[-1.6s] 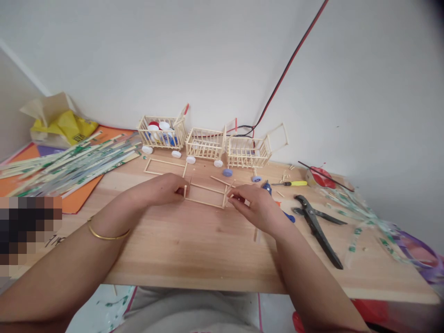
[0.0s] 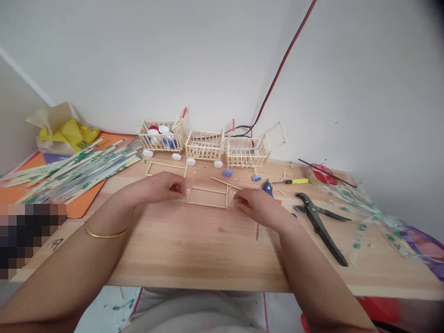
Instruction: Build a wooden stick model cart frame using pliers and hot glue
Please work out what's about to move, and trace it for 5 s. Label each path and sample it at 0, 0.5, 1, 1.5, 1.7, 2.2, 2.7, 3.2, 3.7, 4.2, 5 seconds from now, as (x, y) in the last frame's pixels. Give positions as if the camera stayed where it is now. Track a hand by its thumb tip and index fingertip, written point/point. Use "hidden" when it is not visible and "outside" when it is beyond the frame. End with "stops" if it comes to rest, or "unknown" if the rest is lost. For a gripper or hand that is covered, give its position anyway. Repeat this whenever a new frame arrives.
rectangular stick frame with corner posts: (208, 196) (208, 196) (209, 196) (211, 196) (211, 196) (211, 196) (213, 197) (214, 203) (213, 200) stops
left hand: (181, 195)/(181, 197) (193, 188)/(193, 187) (194, 188)/(190, 190) (195, 187)/(195, 188) (197, 184)/(196, 187) (194, 180)/(198, 172) (172, 155)/(173, 149) (225, 211)/(225, 198) (224, 214)/(221, 215) (221, 215)/(218, 218) (221, 216)/(219, 219)
right hand: (241, 204)/(237, 204) (241, 201)/(238, 203) (240, 201)/(239, 203) (242, 198)/(236, 195) (240, 196)/(237, 196) (235, 201)/(232, 199) (232, 207)/(231, 203) (226, 213)/(227, 209) stops

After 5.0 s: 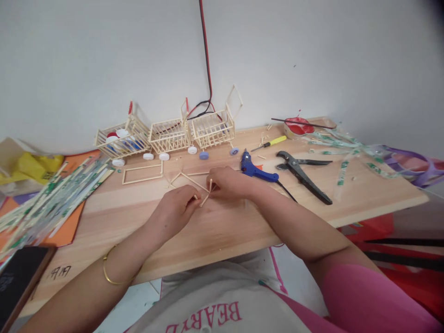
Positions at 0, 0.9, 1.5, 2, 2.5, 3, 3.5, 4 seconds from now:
rectangular stick frame with corner posts: (191, 187) (192, 187) (183, 194) (186, 200) (186, 196) (186, 194) (181, 195) (183, 195)
long thin wooden stick: (202, 173) (202, 173) (202, 173) (203, 181) (209, 166) (210, 166) (215, 166) (215, 166)
left hand: (200, 200)/(199, 203) (194, 210)/(197, 195) (185, 220)/(181, 207) (183, 221)/(180, 209) (184, 220)/(183, 213) (184, 212)/(193, 207) stops
right hand: (211, 194)/(212, 191) (213, 194)/(213, 194) (202, 207)/(203, 205) (212, 184)/(209, 181) (218, 161)/(217, 162) (220, 179)/(220, 179) (243, 145)/(242, 146) (297, 122)/(297, 118)

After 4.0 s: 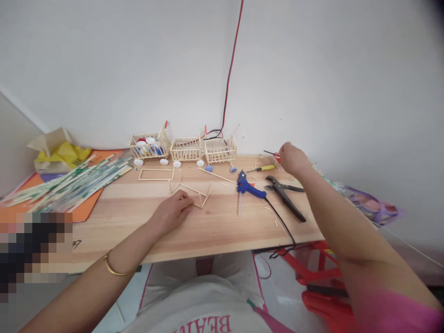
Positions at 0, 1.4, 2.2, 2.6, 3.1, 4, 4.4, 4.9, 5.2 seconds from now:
blue hot glue gun: (246, 186) (245, 184) (236, 195) (229, 202) (227, 201) (225, 206) (226, 203) (235, 207) (259, 198)
left hand: (190, 207)/(195, 207) (204, 203)/(204, 203) stops
right hand: (282, 154)/(282, 152) (251, 193)/(248, 182) unknown

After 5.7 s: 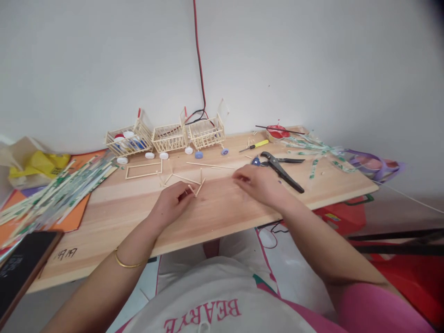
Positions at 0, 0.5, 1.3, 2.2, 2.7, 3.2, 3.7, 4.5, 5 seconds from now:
blue hot glue gun: (257, 163) (257, 163) (257, 163) (257, 163) (257, 163) (257, 163) (257, 163) (257, 163) (257, 173)
left hand: (193, 194)/(197, 189) (194, 195)/(197, 196) (190, 194)/(195, 190) (191, 197)/(192, 199) (192, 197)/(194, 199) (191, 197)/(194, 199) (191, 198)/(194, 199) (191, 196)/(192, 199) (189, 190)/(195, 188)
right hand: (237, 181)/(234, 182) (202, 191)/(199, 193) (204, 191)/(199, 191) (206, 193)/(199, 188) (202, 194)/(199, 197) (202, 194)/(199, 196) (202, 196)/(199, 194) (212, 190)/(201, 183) (263, 181)/(264, 171)

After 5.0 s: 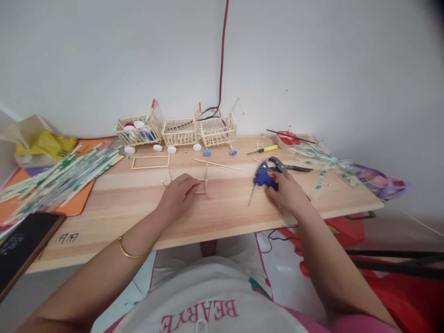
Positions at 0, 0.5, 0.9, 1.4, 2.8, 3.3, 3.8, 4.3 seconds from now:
blue hot glue gun: (264, 177) (252, 199) (225, 216) (221, 213) (226, 207) (256, 180) (262, 176) (262, 176)
left hand: (197, 186)/(202, 186) (204, 183)/(206, 176) (209, 180)/(210, 180) (208, 183)/(210, 183) (208, 182)/(210, 183) (208, 182)/(211, 184) (208, 181)/(212, 178) (205, 182)/(210, 179)
right hand: (270, 186)/(272, 175) (252, 211)/(251, 203) (229, 228)/(227, 219) (225, 221)/(225, 216) (228, 217)/(230, 211) (256, 189)/(259, 177) (241, 184)/(238, 182) (213, 187)/(211, 190)

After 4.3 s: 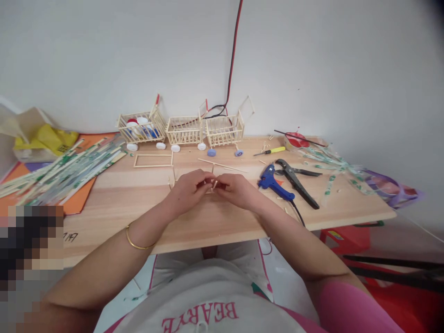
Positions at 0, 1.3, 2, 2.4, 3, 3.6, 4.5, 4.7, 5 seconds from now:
left hand: (210, 185)/(216, 182) (206, 192)/(206, 196) stops

